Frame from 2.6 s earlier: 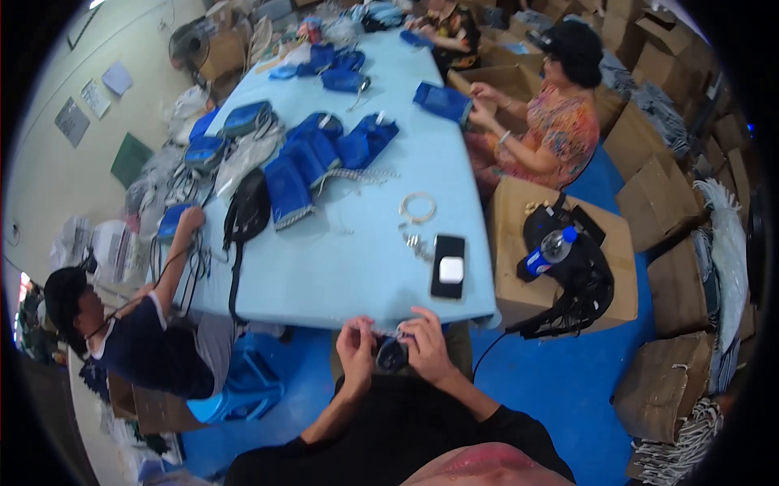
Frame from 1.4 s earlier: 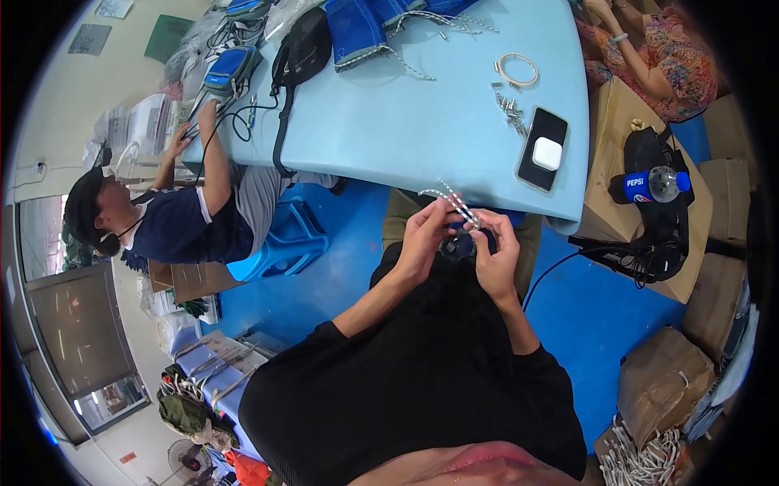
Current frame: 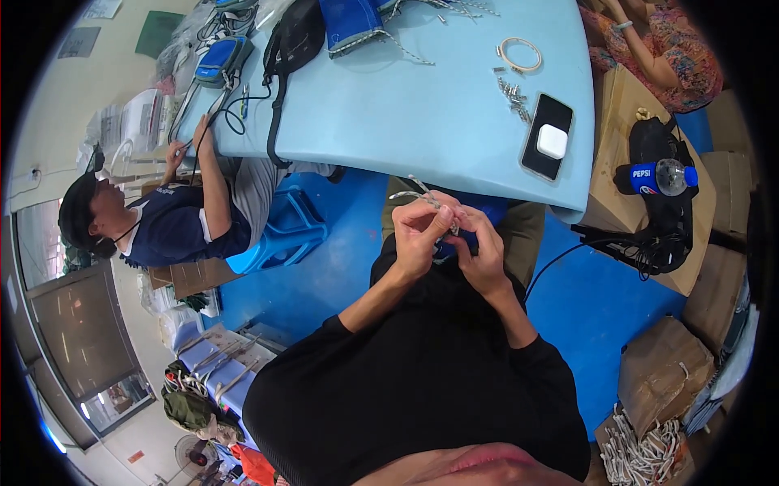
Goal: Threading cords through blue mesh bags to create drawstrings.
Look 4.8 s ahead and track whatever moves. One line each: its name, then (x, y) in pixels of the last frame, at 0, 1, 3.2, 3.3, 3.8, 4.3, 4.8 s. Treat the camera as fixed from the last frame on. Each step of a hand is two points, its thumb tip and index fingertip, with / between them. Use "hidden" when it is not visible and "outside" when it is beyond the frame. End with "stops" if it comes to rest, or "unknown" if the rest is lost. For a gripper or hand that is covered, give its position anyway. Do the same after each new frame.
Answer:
blue mesh drawstring bag: (469, 225) (468, 225) (449, 226) (448, 224) (449, 208) (455, 230) (464, 255)
small metal cord lock: (455, 226) (448, 232) (435, 234) (435, 231) (436, 210) (465, 212) (480, 228)
left hand: (449, 212)/(457, 215) (413, 191)/(430, 193) (413, 210)/(419, 205) (423, 214)/(426, 201) (425, 202)/(429, 192) (455, 200)/(461, 204) (471, 213)/(470, 217)
right hand: (448, 235)/(457, 221) (443, 239)/(456, 227) (434, 242)/(434, 225) (430, 243)/(432, 216) (456, 225)/(445, 215) (475, 228)/(465, 219) (488, 234)/(487, 233)

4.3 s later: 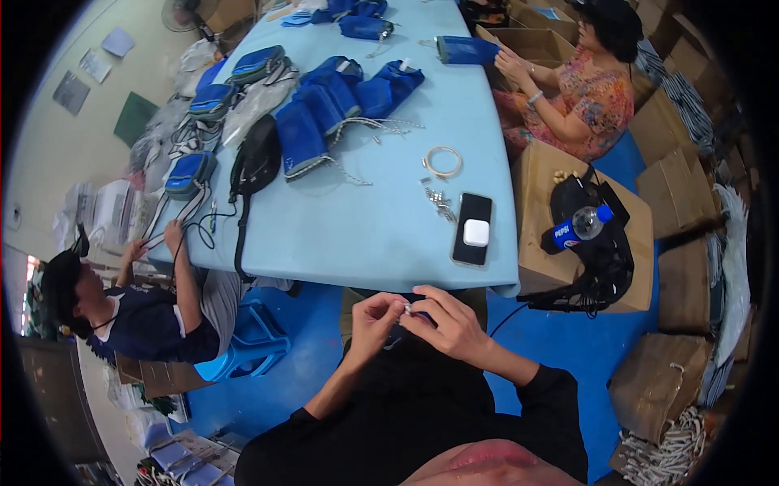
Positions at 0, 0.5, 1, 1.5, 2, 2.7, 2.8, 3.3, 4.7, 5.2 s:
blue mesh drawstring bag: (402, 326) (413, 344) (424, 307) (427, 308) (417, 318) (404, 341) (404, 343) (418, 331) (412, 330) (417, 326)
small metal cord lock: (408, 309) (423, 319) hidden hidden hidden hidden hidden hidden (431, 329) (423, 330)
left hand: (399, 301)/(405, 303) (414, 309)/(414, 312) (431, 330)/(430, 325) (425, 330)/(436, 324) (421, 334)/(428, 327) (423, 328)/(427, 323) (423, 329)/(428, 323) (423, 319)/(427, 308) (427, 333)/(427, 327) (424, 333)/(424, 327)
right hand: (418, 320)/(407, 314) (430, 322)/(429, 322) (438, 324)/(430, 326) (439, 327)/(430, 321) (431, 331)/(429, 325) (428, 325)/(428, 320) (429, 324)/(429, 319) (431, 316)/(428, 314) (439, 324)/(437, 318) (431, 326)/(429, 322)

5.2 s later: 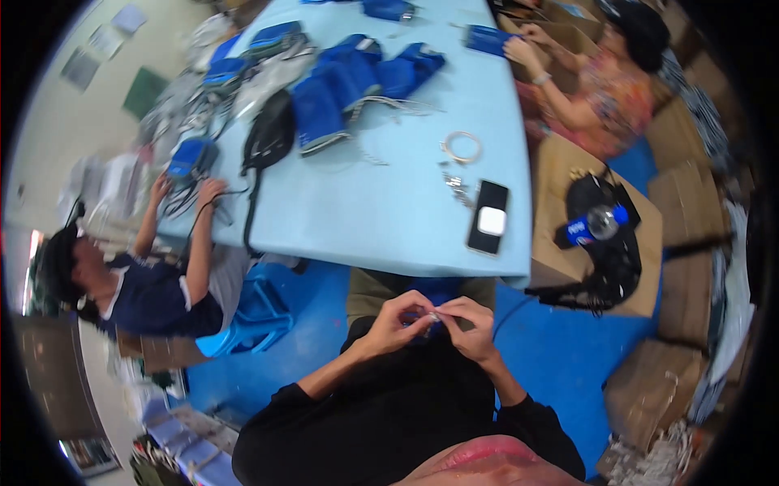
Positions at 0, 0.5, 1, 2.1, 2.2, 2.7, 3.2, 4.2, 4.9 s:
blue mesh drawstring bag: (428, 311) (426, 290) (418, 295) (395, 315) (395, 313) (405, 322) (351, 282) (395, 143) (390, 21)
small metal cord lock: (433, 316) (442, 306) (437, 312) hidden hidden (425, 351) hidden hidden hidden
left hand: (434, 319)/(435, 313) (425, 311)/(432, 303) (427, 311)/(430, 311) (410, 360)/(416, 357) (409, 360)/(415, 356) (408, 354)/(413, 350) (330, 179)/(344, 175) (386, 157)/(383, 146) (416, 107)/(403, 79)
right hand: (442, 312)/(441, 309) (456, 306)/(458, 302) (444, 312)/(444, 308) (424, 357)/(428, 356) (421, 364)/(429, 363) (431, 356)/(434, 352) (446, 319)/(451, 320) (459, 295)/(461, 299) (455, 294)/(458, 299)

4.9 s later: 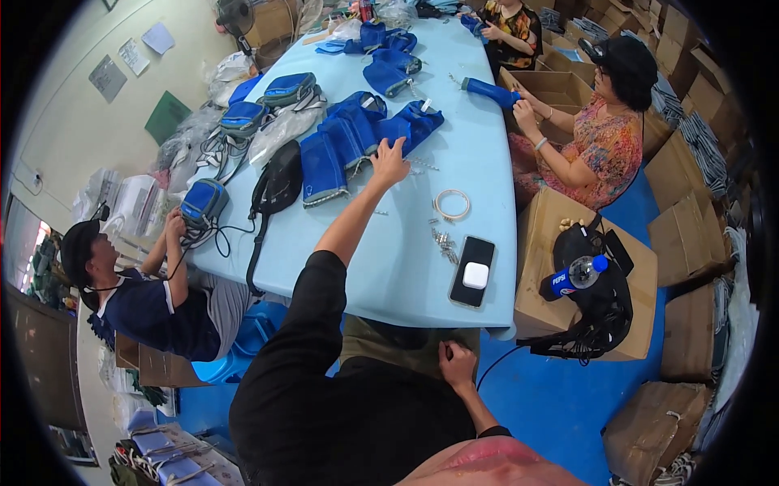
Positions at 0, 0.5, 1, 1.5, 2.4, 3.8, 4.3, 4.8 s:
blue mesh drawstring bag: (392, 131) (390, 134) (344, 114) (345, 244) (344, 228) (329, 235) (330, 239) (308, 242)
left hand: (408, 165)/(396, 137) (381, 149)/(374, 152) (319, 116)/(327, 131) (313, 227)/(333, 227) (354, 227)/(352, 224) (302, 227)/(302, 218) (291, 229)/(301, 218) (255, 222)/(271, 202)
right hand: (441, 343)/(444, 348) (440, 344)/(442, 346) (442, 343)/(445, 347) (386, 325)/(415, 283) (394, 303)/(384, 306) (410, 316)/(405, 330) (406, 319)/(401, 333) (406, 345)/(405, 360)

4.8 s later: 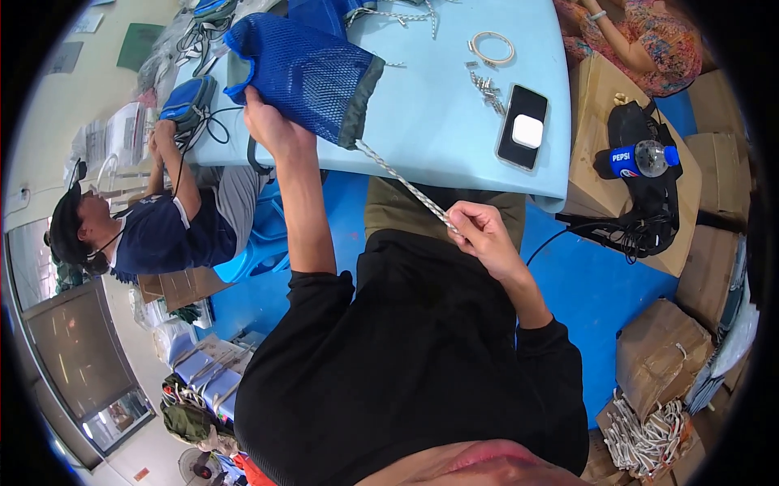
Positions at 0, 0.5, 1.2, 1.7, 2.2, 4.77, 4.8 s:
blue mesh drawstring bag: (304, 80) (299, 72) (263, 89) (255, 102) (273, 88) (342, 111) (342, 112)
left hand: (244, 89)/(261, 62) (235, 92)/(249, 61) (207, 103)/(219, 75) (205, 113)/(216, 86) (217, 106)/(228, 78) (416, 167)/(420, 170) (415, 166)/(420, 170)
right hand: (448, 212)/(447, 231) (447, 205)/(438, 223) (437, 225)/(441, 237) (437, 233)/(439, 243) (446, 206)/(446, 213) (504, 115)/(493, 101) (505, 114)/(493, 101)

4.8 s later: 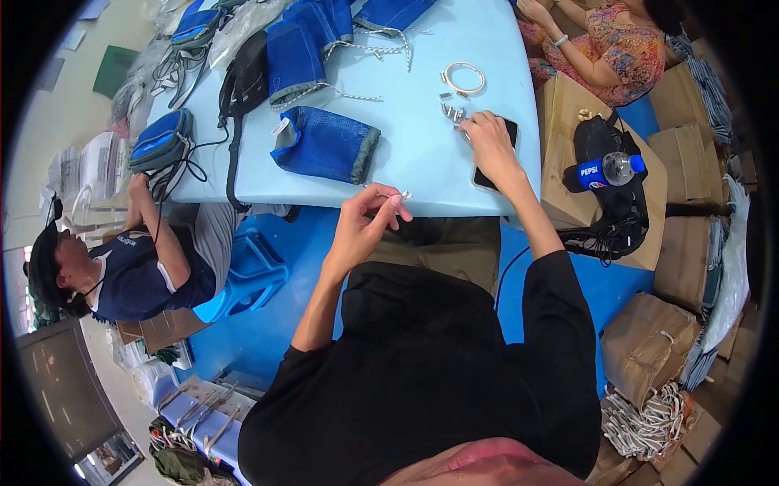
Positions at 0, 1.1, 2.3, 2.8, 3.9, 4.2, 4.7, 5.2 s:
blue mesh drawstring bag: (326, 146) (327, 145) (342, 162) (345, 165) (348, 171) stops
left hand: (400, 199)/(403, 202) (395, 192)/(399, 195) (423, 216)/(422, 213) (427, 226)/(433, 217) (427, 235)/(437, 225) (421, 242)/(435, 225) (422, 240)/(436, 226) (428, 240)/(439, 226)
right hand: (477, 142)/(465, 130) (482, 134)/(470, 125) (438, 234)/(432, 210) (446, 230)/(443, 212) (458, 227)/(452, 209) stops

